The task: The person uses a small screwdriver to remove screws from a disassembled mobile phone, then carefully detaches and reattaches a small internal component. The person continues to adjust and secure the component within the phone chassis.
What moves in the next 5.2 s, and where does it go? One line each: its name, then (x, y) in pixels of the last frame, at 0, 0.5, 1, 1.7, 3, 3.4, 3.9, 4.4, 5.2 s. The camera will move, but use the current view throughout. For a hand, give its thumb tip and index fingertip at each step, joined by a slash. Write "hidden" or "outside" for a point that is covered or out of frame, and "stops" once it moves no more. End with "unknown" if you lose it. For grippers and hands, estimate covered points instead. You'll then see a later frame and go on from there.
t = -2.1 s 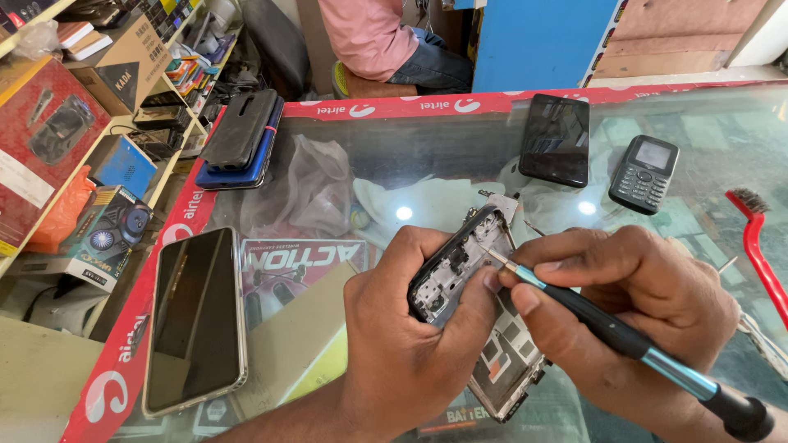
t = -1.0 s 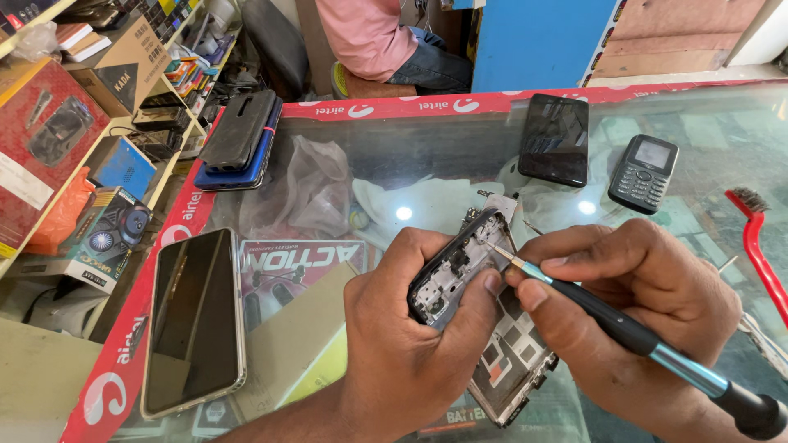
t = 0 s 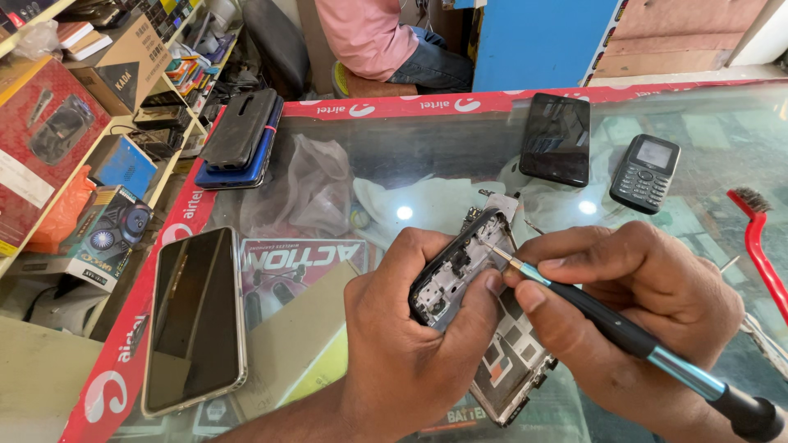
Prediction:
black and blue precision screwdriver: (625, 335) (635, 337) (632, 330) (635, 335) (638, 339) (659, 327) (659, 336) (651, 335) (629, 327)
right hand: (535, 286)/(567, 274) (543, 288)/(573, 275) (539, 275)/(569, 266) (540, 287)/(575, 276) (540, 284)/(576, 276) (564, 268)/(597, 262) (567, 276)/(601, 270) (563, 284)/(594, 275) (543, 268)/(579, 263)

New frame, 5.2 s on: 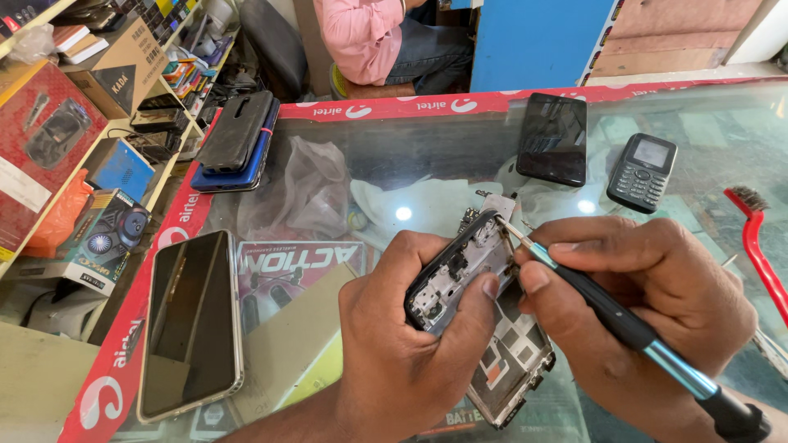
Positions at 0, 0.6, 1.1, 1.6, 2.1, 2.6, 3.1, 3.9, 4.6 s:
black and blue precision screwdriver: (628, 327) (629, 344) (627, 343) (642, 330) (645, 327) (652, 331) (649, 329) (653, 333) (664, 326)
right hand: (541, 268)/(577, 263) (535, 283)/(575, 274) (534, 287)/(567, 275) (541, 274)/(576, 266) (548, 276)/(579, 267) (552, 281)/(587, 271) (547, 276)/(581, 268) (553, 280)/(586, 268) (565, 272)/(595, 263)

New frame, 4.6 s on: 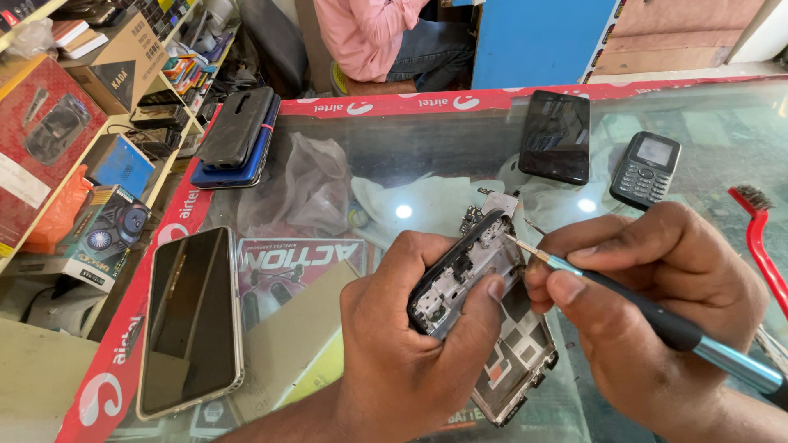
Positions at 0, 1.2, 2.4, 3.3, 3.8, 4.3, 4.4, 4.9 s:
black and blue precision screwdriver: (667, 326) (660, 327) (650, 332) (650, 332) (651, 333) (657, 339) stops
right hand: (567, 271)/(597, 263) (561, 281)/(589, 268) (551, 286)/(583, 275) (553, 284)/(585, 275) (552, 284)/(588, 276) (554, 288)/(597, 278) stops

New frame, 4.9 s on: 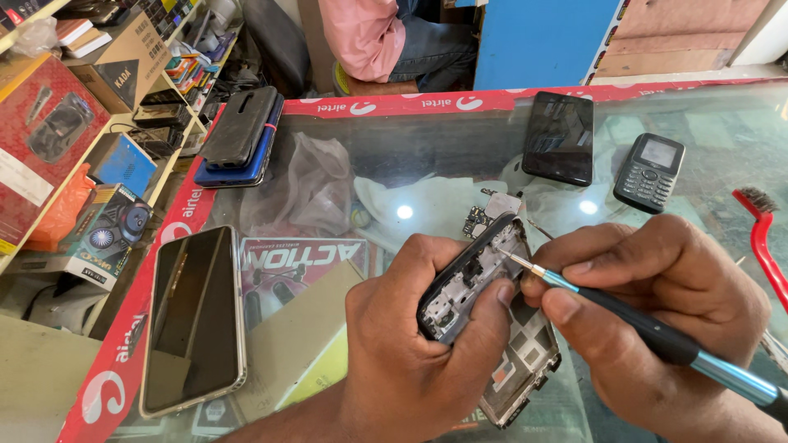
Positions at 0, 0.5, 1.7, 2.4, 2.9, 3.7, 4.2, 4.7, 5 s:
black and blue precision screwdriver: (662, 341) (661, 339) (664, 361) (666, 360) (650, 318) (579, 229) (572, 232) (568, 250) (570, 250)
disassembled phone chassis: (502, 319) (501, 319) (506, 322) (508, 322) (497, 316) (481, 364) (488, 365) (493, 367) (495, 368)
left hand: (501, 283)/(479, 275) (499, 282)/(475, 278) (503, 290)/(481, 275) (500, 294)/(484, 281) (489, 270)/(463, 262) (457, 273)/(436, 263) (445, 286)/(440, 266) (443, 274)/(459, 263) (435, 274)/(464, 266)
right hand: (560, 289)/(597, 277) (561, 282)/(600, 273) (561, 288)/(601, 283) (562, 288)/(600, 285) (558, 268)/(584, 258) (517, 219)/(514, 215) (516, 232)/(509, 233) (512, 270)/(521, 263) (516, 264)/(522, 261)

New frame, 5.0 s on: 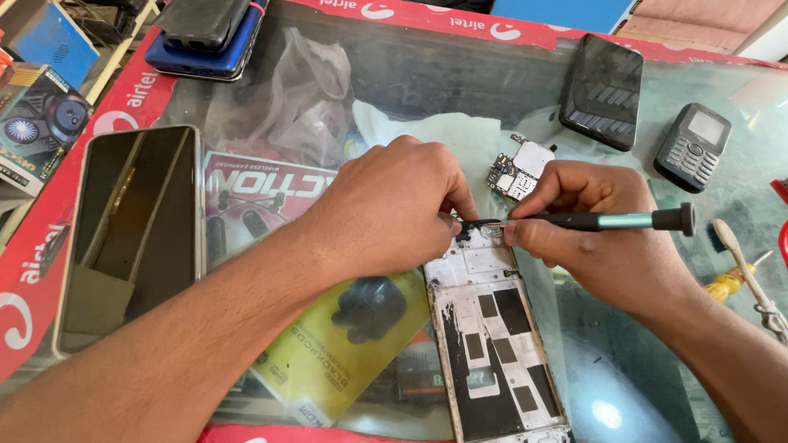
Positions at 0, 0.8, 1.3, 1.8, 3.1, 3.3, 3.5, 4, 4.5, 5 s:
black and blue precision screwdriver: (579, 221) (621, 196) (551, 235) (605, 214) (627, 230) (633, 227) (623, 244) (628, 227) (660, 231) (643, 249)
disassembled phone chassis: (491, 336) (481, 329) (470, 324) stops
tiny phone component: hidden hidden hidden (483, 204) (497, 205) (501, 203) (501, 209) (498, 204) (505, 193) (493, 192)
left hand: (432, 228)/(464, 223) (424, 227)/(458, 221) (465, 184)/(479, 176) (469, 196)/(483, 192) (485, 216)/(493, 194) (492, 215)/(495, 190) (490, 214)/(495, 195) (495, 236)/(515, 187) (494, 190)/(509, 181) (485, 191)/(504, 172)
right hand: (517, 229)/(524, 227) (540, 188)/(542, 193) (486, 245)/(491, 225) (508, 213)/(528, 191) (516, 221)/(553, 186) (522, 212)/(557, 179) (519, 220)/(556, 200) (526, 206)/(560, 176) (602, 185)/(556, 167) (565, 206)/(545, 171)

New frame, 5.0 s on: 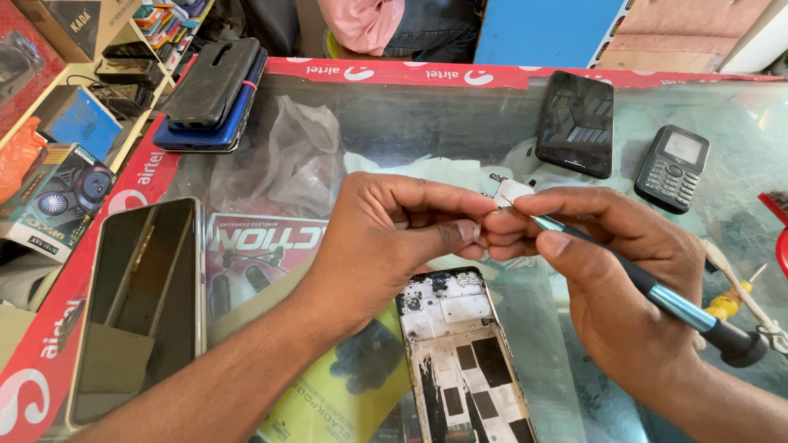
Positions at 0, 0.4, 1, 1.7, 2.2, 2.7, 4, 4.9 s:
black and blue precision screwdriver: (634, 274) (624, 259) (504, 381) (478, 409) (486, 407) (616, 251) (655, 271) (651, 270)
tiny phone component: (481, 229) (473, 227) hidden hidden hidden (498, 234) (501, 217) (507, 219)
left hand: (472, 229)/(489, 208) (462, 235)/(469, 225) (452, 250)/(470, 242) (453, 256)/(459, 250) (456, 255)/(462, 247) (478, 247)/(507, 206) (501, 234)/(505, 197) (518, 246)/(515, 211)
right hand: (552, 237)/(530, 204) (541, 218)/(514, 203) (448, 367)/(445, 349) (453, 395)/(430, 364) (458, 392)/(445, 357) (534, 222)/(559, 207) (564, 244)/(572, 222) (553, 245)/(568, 236)

